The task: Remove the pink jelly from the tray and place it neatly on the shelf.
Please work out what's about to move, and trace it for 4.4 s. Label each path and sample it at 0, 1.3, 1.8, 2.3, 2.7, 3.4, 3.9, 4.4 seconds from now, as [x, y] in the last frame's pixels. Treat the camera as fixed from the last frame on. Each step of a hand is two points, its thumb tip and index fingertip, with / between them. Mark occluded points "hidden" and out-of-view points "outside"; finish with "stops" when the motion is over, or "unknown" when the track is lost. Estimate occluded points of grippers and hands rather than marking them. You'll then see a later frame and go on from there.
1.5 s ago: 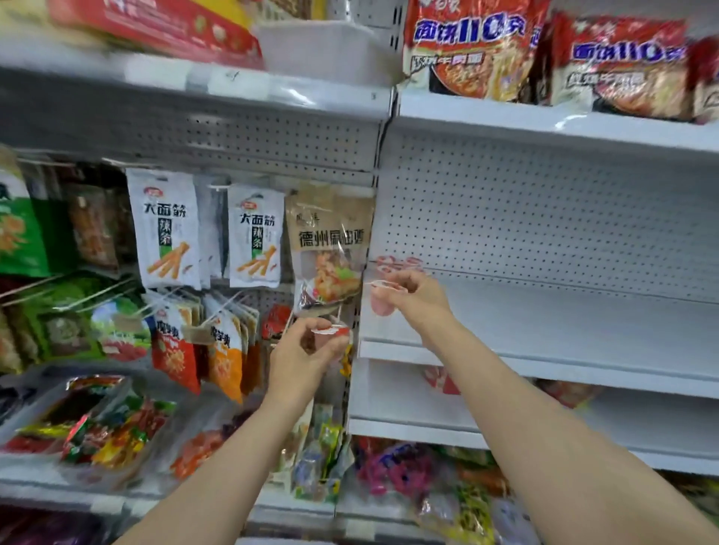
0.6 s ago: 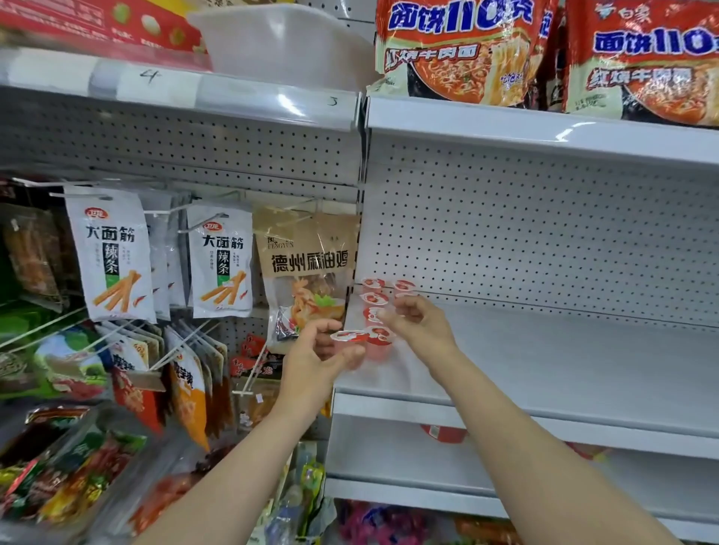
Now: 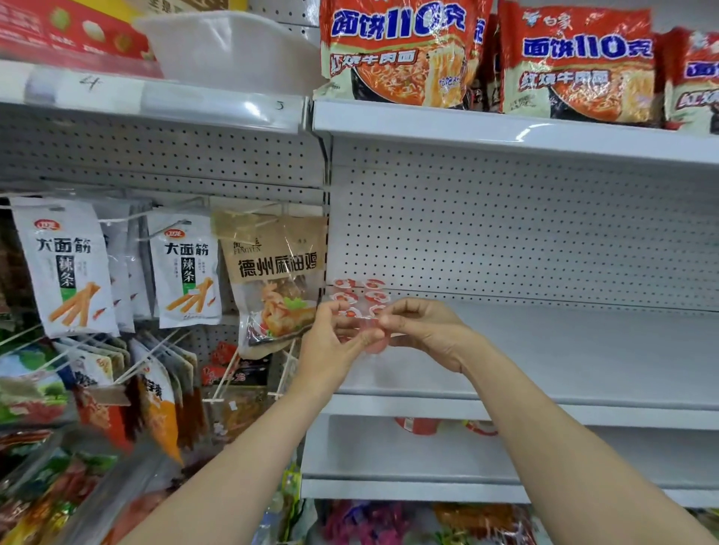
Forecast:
pink jelly cup: [373, 335] [389, 335] stops
left hand: [382, 331]/[353, 307] [355, 353]/[356, 325] [314, 343]/[307, 299] [184, 356]/[169, 325] [115, 491]/[103, 456] outside outside outside
right hand: [379, 324]/[382, 319] [384, 338]/[395, 328] [357, 310]/[373, 289] [219, 344]/[239, 316] [165, 463]/[189, 426] outside outside outside

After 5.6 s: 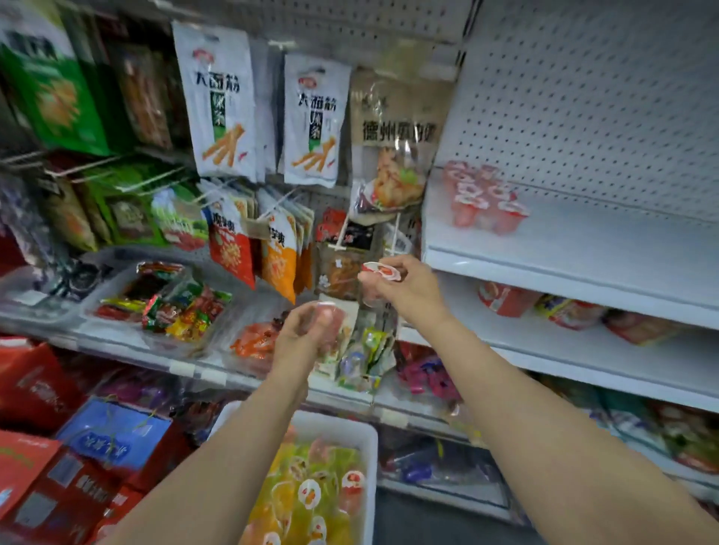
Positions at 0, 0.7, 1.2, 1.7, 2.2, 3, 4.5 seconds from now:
pink jelly cup: [379, 278] [474, 224] stops
pink jelly cup: [326, 320] [416, 231] [456, 217] [524, 212] [520, 237] stops
left hand: [334, 310]/[328, 305] [429, 241]/[415, 218] [472, 220]/[442, 200] [508, 219]/[493, 191] [493, 238]/[489, 216] [477, 203]/[473, 156] [281, 429]/[266, 420]
right hand: [359, 277]/[377, 269] [457, 220]/[480, 212] [489, 185]/[499, 189] [523, 199]/[534, 200] [513, 228]/[528, 223] [515, 189]/[533, 166] [315, 418]/[324, 407]

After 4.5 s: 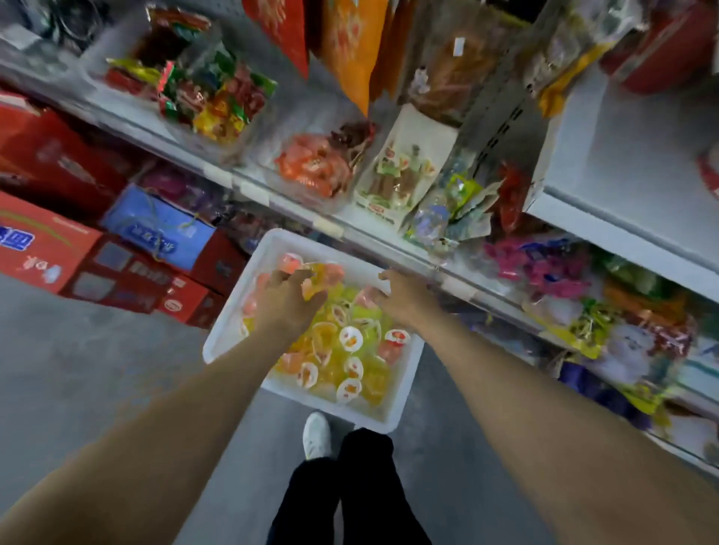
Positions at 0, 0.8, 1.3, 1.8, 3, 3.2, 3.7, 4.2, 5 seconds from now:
pink jelly cup: hidden [361, 306] [371, 289] [532, 99] outside outside outside outside outside
pink jelly cup: hidden [296, 360] [310, 329] [416, 156] outside outside outside outside outside
left hand: [326, 291]/[309, 273] [309, 358]/[296, 350] [334, 325]/[315, 315] [464, 147]/[436, 132] unknown
right hand: [369, 287]/[381, 273] [353, 312]/[359, 305] [358, 288]/[368, 285] [525, 27]/[532, 75] outside outside outside outside outside

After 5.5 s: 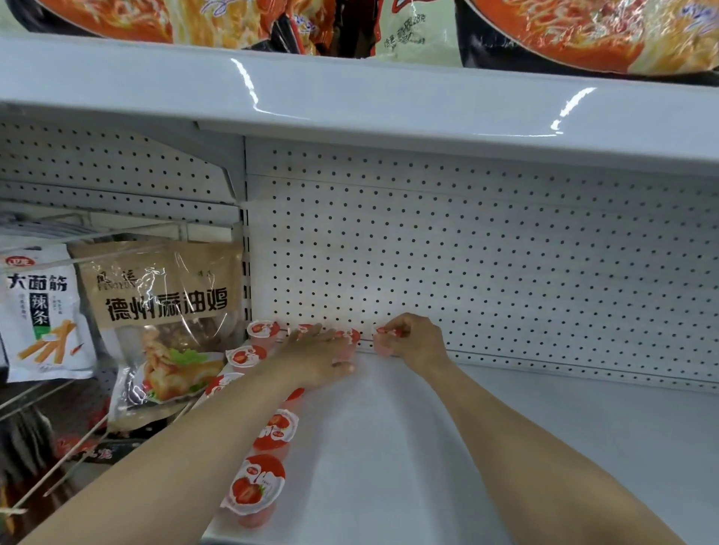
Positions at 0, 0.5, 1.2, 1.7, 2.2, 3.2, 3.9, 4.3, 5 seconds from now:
left hand: [353, 363]/[351, 334] [357, 367]/[351, 343] [92, 332]/[97, 296] outside outside outside outside outside outside
right hand: [376, 339]/[384, 335] [378, 350]/[386, 343] [143, 320]/[182, 281] outside outside outside outside outside outside

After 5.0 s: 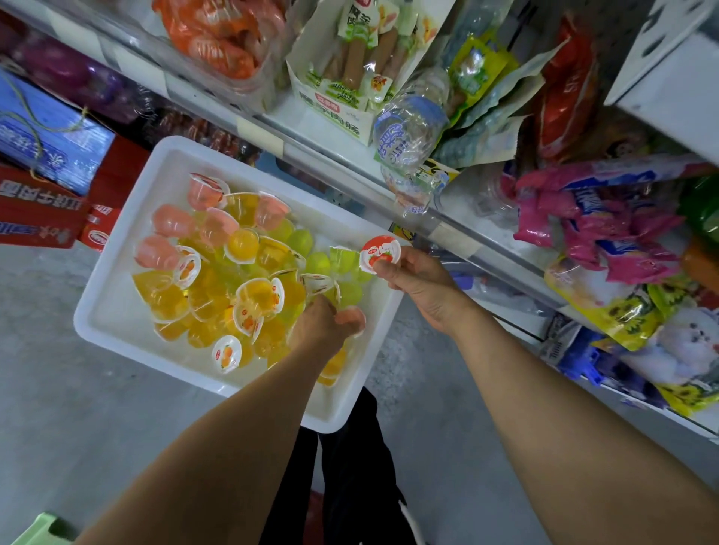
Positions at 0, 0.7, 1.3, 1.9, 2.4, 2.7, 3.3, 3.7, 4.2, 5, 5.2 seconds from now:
pink jelly cup: [351, 321] [292, 307] hidden hidden hidden hidden hidden hidden hidden hidden hidden
left hand: [361, 319]/[334, 316] [309, 299]/[299, 249] unknown
right hand: [368, 268]/[374, 261] [372, 246]/[382, 198] unknown

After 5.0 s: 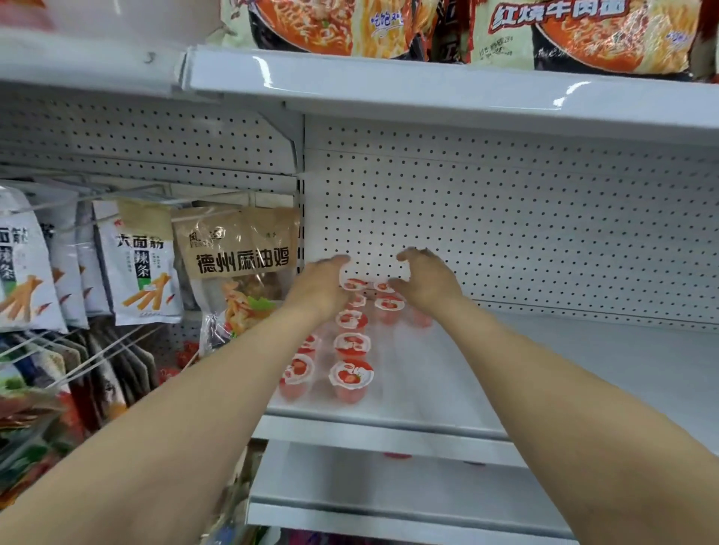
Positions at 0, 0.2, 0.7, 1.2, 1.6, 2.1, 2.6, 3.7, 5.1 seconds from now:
pink jelly cup: hidden hidden hidden outside outside outside outside [60, 521] [399, 330]
pink jelly cup: hidden hidden hidden outside outside outside outside outside [338, 328]
left hand: [350, 294]/[348, 253] [297, 270]/[289, 240] [105, 310]/[100, 286] [7, 454]/[7, 425] outside outside outside [26, 543]/[42, 544] [350, 333]/[338, 313]
right hand: [389, 280]/[401, 258] [327, 264]/[341, 245] [150, 306]/[183, 287] [51, 438]/[86, 404] outside outside outside [69, 486]/[76, 487] [388, 332]/[396, 317]

